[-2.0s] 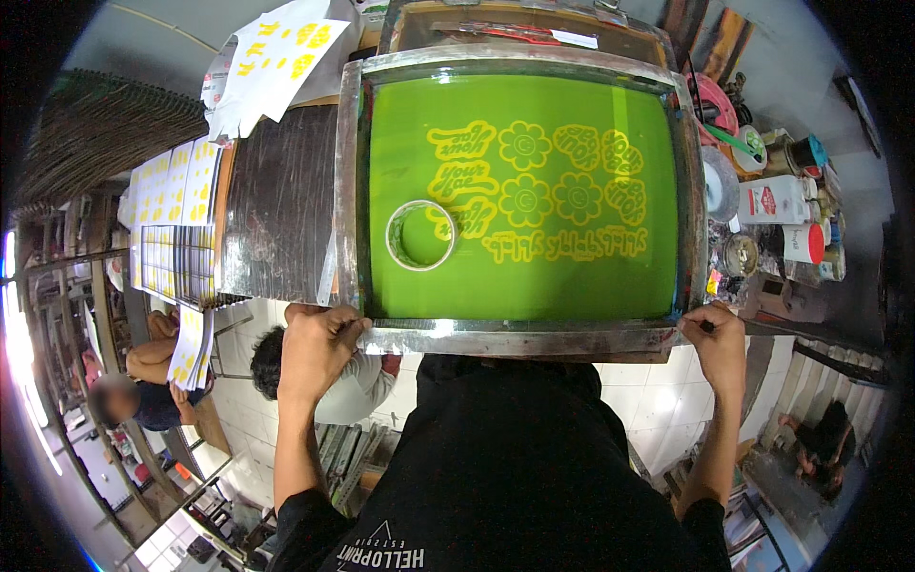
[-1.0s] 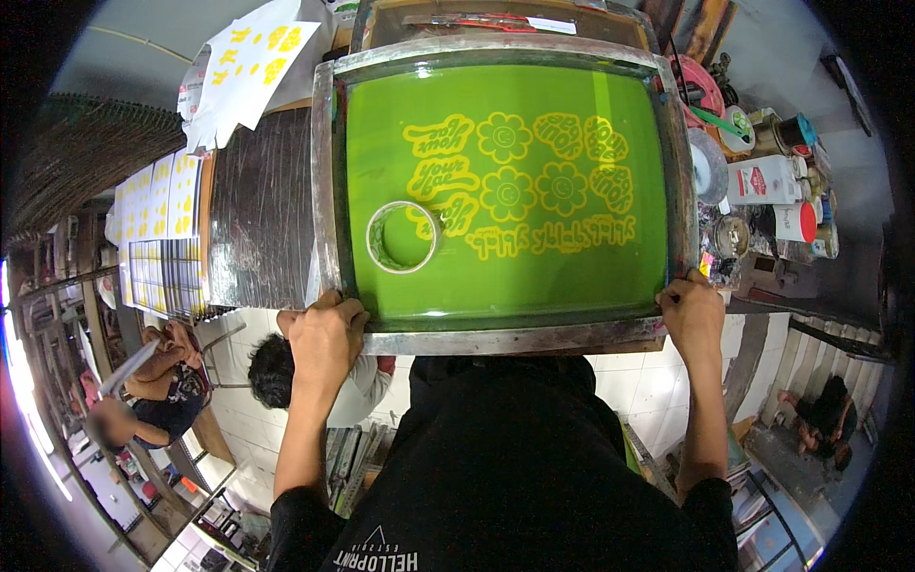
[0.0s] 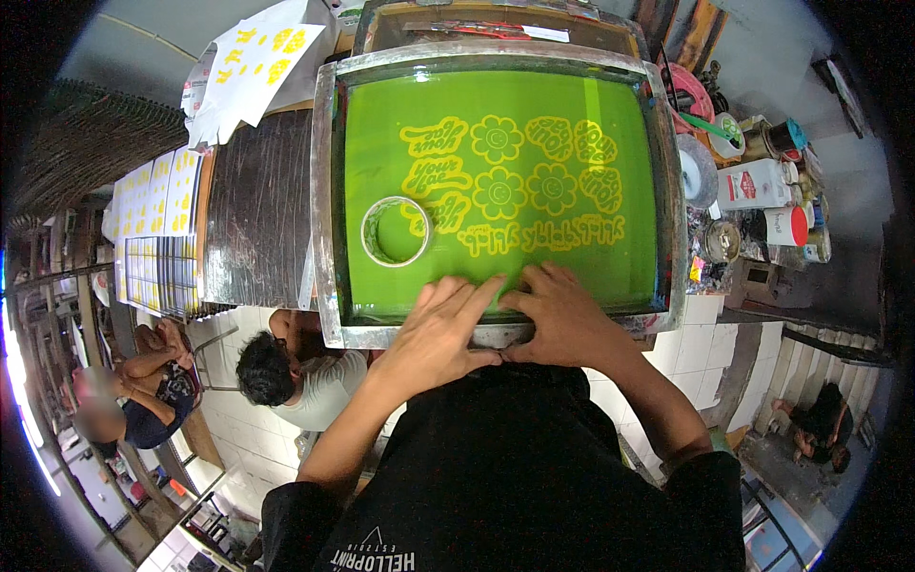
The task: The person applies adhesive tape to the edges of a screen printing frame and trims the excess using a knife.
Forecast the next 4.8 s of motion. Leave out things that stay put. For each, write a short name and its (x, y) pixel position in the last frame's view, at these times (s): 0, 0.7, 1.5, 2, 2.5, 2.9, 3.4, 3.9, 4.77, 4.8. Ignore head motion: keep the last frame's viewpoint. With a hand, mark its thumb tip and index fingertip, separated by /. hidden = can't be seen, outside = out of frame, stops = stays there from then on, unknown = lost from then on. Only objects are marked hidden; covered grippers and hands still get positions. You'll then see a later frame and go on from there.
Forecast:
left hand: (488, 350)/(494, 275) (374, 353)/(371, 273) (352, 352)/(317, 272) (528, 368)/(509, 280) (648, 340)/(669, 275) (453, 286)/(447, 241) (385, 131)/(378, 95) (472, 73)/(437, 57) (458, 376)/(467, 336) (463, 375)/(468, 334)
right hand: (515, 351)/(514, 300) (653, 327)/(652, 291) (379, 348)/(368, 321) (678, 304)/(688, 281) (680, 305)/(682, 286) (602, 262)/(614, 228) (543, 349)/(549, 365) (543, 317)/(520, 352) (534, 77)/(543, 41) (531, 79)/(539, 44)

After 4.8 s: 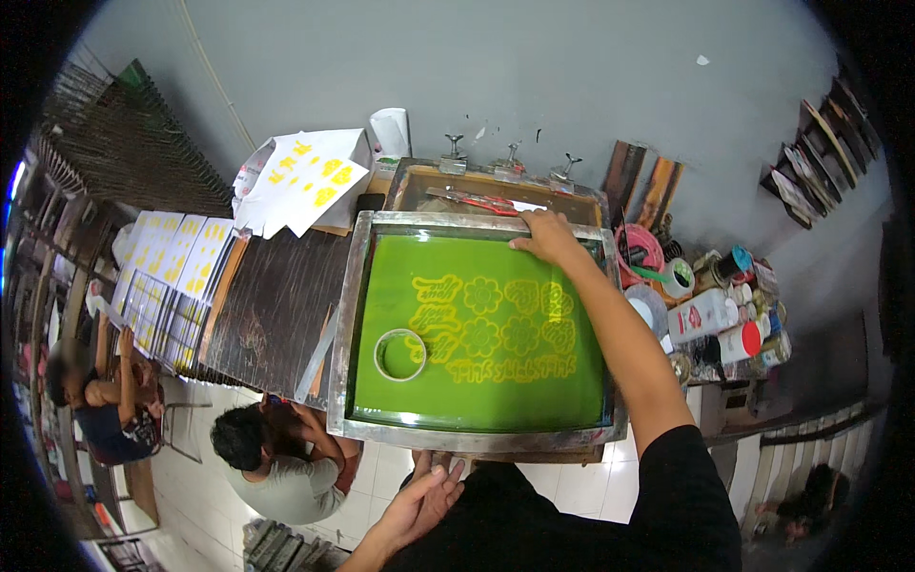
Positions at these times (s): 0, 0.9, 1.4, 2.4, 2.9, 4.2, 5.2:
green screen printing frame: (480, 330) (465, 324) (479, 365) (475, 366) (475, 366) (477, 356) (477, 358)
roll of clear tape: (400, 355) (400, 355) (400, 355) (442, 303) (436, 360) (429, 491) (331, 466)
left hand: (437, 467)/(442, 441) (363, 351)/(339, 311) (378, 342)/(381, 307) (420, 338)/(420, 320) (432, 410)/(422, 397) (439, 495)/(426, 492) (338, 480)/(337, 447)
right hand: (515, 244)/(525, 214) (582, 316)/(609, 312) (574, 402)/(599, 409) (525, 402)/(544, 377) (454, 407)/(463, 395) (576, 481)/(571, 479) (574, 276)/(581, 268)

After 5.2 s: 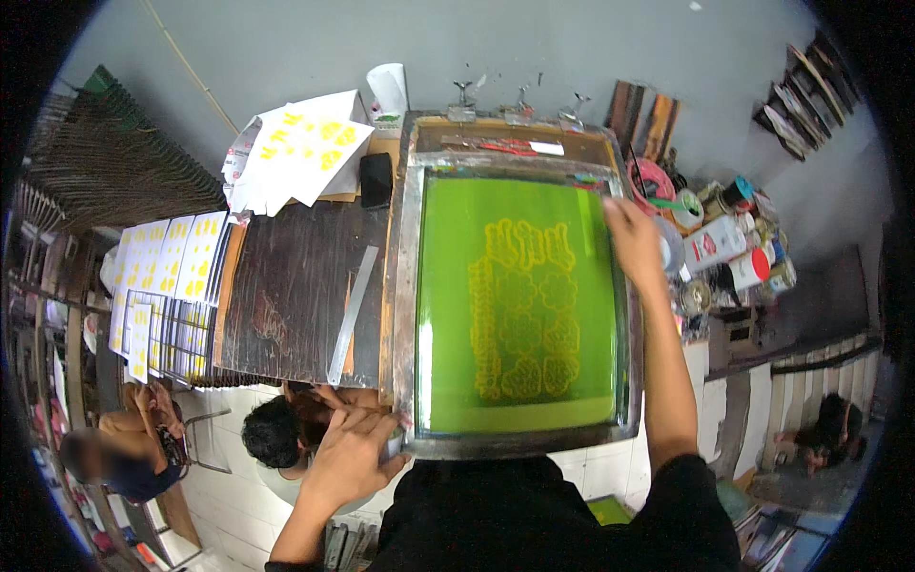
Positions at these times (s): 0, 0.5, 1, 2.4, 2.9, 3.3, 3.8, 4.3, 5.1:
roll of clear tape: (387, 445) (383, 439) (379, 448) (389, 446) (499, 419) (610, 377) (611, 370) (391, 386) (401, 398)
red utility knife: (496, 146) (483, 119) (564, 369) (497, 410) (572, 394) (650, 358) (646, 357) (654, 357) (433, 419)
left hand: (404, 458)/(396, 422) (405, 468)/(393, 422) (395, 479)/(406, 426) (396, 462)/(387, 428) (511, 436)/(515, 392) (612, 399)/(612, 361) (620, 393)/(615, 353) (396, 389)/(410, 362) (401, 409)/(398, 376)
right hand: (608, 208)/(609, 202) (491, 126)/(498, 114) (568, 371)/(562, 364) (480, 432)/(516, 423) (542, 409)/(543, 415) (627, 379)/(627, 377) (624, 372)/(637, 359) (629, 368)/(638, 379) (424, 445)/(443, 418)

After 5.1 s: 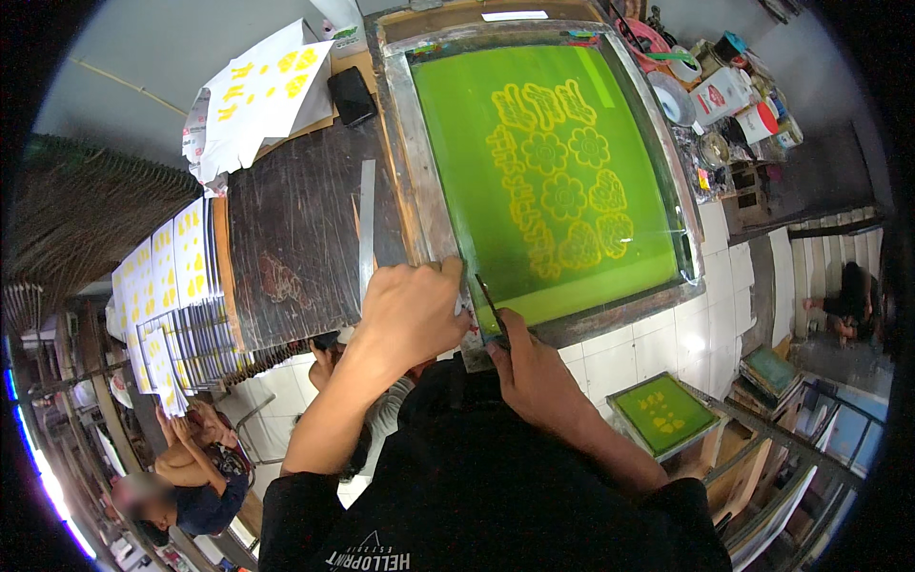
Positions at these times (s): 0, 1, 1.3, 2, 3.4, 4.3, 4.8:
roll of clear tape: (455, 303) (446, 299) (441, 301) (468, 320) (512, 216) stops
red utility knife: (496, 317) (700, 184) (679, 159) hidden hidden hidden hidden
strip of clear tape: (579, 265) (579, 265) (579, 265) (581, 264) (644, 260) (548, 97) (502, 47)
left hand: (458, 316)/(444, 279) (464, 316)/(442, 277) (456, 319)/(438, 274) (471, 339)/(470, 285) (636, 326)/(637, 302) (423, 105)/(414, 101) (397, 62)/(392, 69)
right hand: (494, 351)/(506, 314) (694, 171)/(703, 162) (674, 158)/(676, 147) (562, 299)/(560, 285) (703, 201)/(686, 169) (663, 96)/(661, 91) (601, 43)/(603, 44)

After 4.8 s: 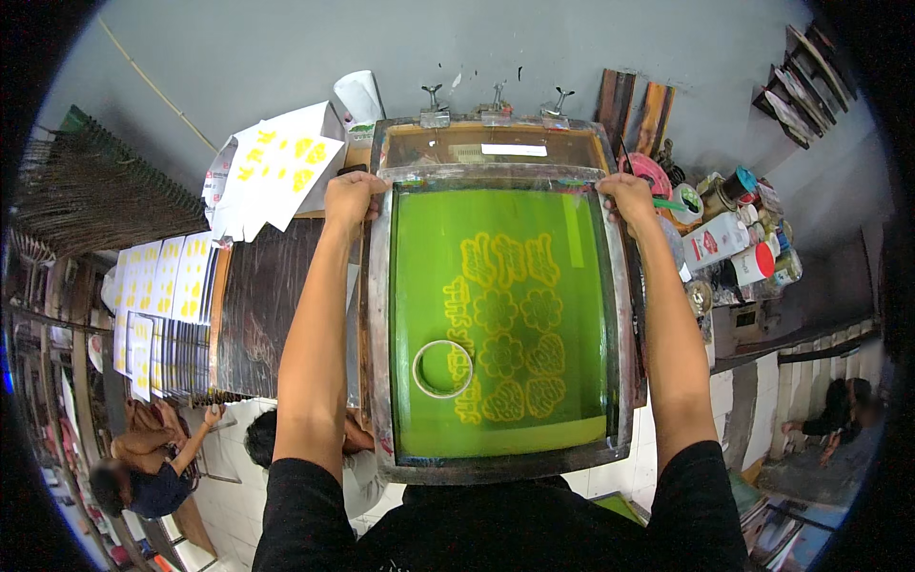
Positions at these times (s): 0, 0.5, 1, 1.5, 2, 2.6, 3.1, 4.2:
left hand: (389, 184)/(383, 190) (381, 186)/(375, 191) (382, 186)/(376, 191) (389, 187)/(382, 198) (400, 193)/(392, 197) (400, 198)/(392, 198) (396, 204)/(391, 201) (415, 203)/(408, 190)
right hand: (594, 185)/(596, 185) (578, 196)/(585, 188) (597, 187)/(607, 188) (585, 189)/(591, 186) (587, 191)/(593, 191) (585, 190)/(586, 191) (584, 190)/(598, 181) (570, 208)/(582, 198)

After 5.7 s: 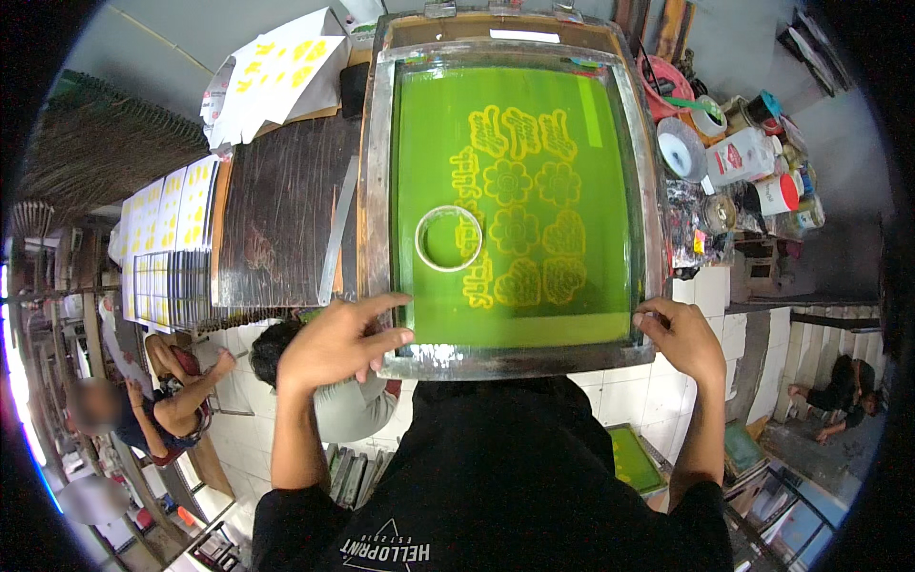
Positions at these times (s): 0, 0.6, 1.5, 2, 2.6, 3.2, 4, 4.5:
left hand: (409, 337)/(407, 305) (404, 360)/(408, 351) (392, 373)/(392, 347) (394, 374)/(401, 351) (392, 356)/(391, 353) (396, 352)/(384, 353) (400, 346)/(397, 343) (405, 342)/(400, 341)
right hand: (641, 317)/(646, 317) (658, 346)/(658, 341) (639, 363)/(641, 359) (637, 360)/(640, 361) (643, 352)/(646, 354) (640, 346)/(645, 343) (635, 335)/(637, 335) (628, 331)/(632, 333)

